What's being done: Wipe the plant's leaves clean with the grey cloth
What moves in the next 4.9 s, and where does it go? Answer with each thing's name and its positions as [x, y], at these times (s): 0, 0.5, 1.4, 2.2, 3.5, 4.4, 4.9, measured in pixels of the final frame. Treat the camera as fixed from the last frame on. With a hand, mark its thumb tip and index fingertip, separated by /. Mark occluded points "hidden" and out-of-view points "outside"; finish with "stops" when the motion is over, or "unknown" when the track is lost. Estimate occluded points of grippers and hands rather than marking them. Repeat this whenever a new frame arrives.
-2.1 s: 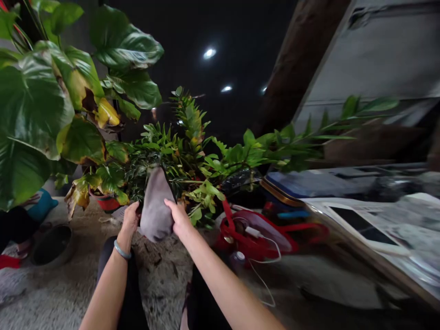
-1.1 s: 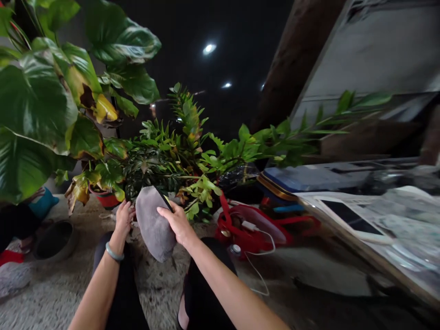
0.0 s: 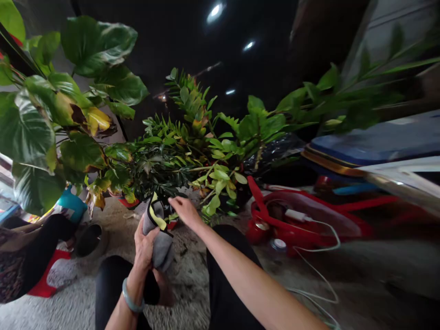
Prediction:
grey cloth with yellow underside: [158, 232] [151, 189] [140, 167] hidden [139, 175] [159, 215] [165, 219]
left hand: [159, 225]/[151, 211] [157, 190]/[153, 174] [148, 164]/[142, 145] unknown
right hand: [165, 197]/[169, 205] [168, 187]/[170, 188] [178, 195]/[176, 190] [178, 195]/[178, 191] [179, 201]/[176, 194] [180, 202]/[179, 197] [179, 199]/[178, 198]

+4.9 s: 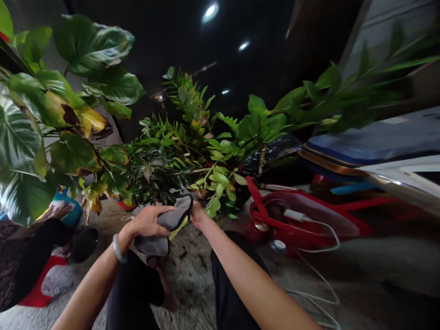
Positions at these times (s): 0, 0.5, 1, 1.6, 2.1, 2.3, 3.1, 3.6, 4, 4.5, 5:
grey cloth with yellow underside: [165, 225] [166, 221] [164, 195] [166, 193] [167, 212] [167, 220] [132, 192] [124, 213] [150, 232] [155, 225] [167, 222]
left hand: [168, 226]/[177, 204] [170, 227]/[177, 204] [167, 204]/[169, 183] [169, 200]/[171, 178] unknown

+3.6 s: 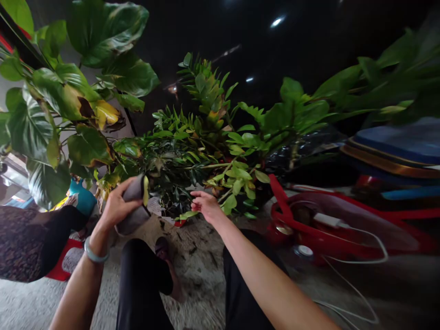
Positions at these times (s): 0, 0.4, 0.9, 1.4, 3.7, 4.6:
grey cloth with yellow underside: [135, 204] [160, 224] [166, 217] [178, 216] [179, 221] [147, 182]
left hand: [143, 202]/[141, 181] [166, 221]/[166, 197] [169, 214]/[177, 191] [180, 220]/[191, 199] [180, 227]/[189, 207] [149, 183]/[146, 163]

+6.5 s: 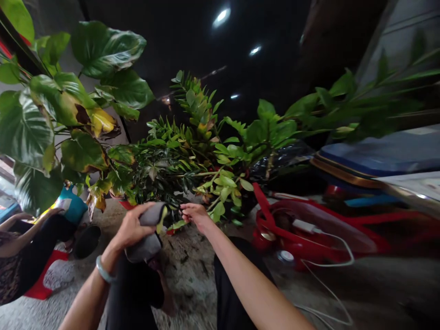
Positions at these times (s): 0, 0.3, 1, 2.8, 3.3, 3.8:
grey cloth with yellow underside: [148, 231] [155, 187] [168, 223] [163, 230] [165, 191] [154, 224]
left hand: [154, 226]/[156, 204] [158, 196]/[159, 176] [167, 225]/[177, 206] [164, 241]/[176, 220] [167, 201]/[172, 182] [160, 225]/[156, 202]
right hand: [183, 213]/[180, 209] [183, 214]/[181, 209] [183, 212]/[182, 211] [184, 214]/[183, 212] [184, 215]/[181, 210] [174, 217]/[176, 203]

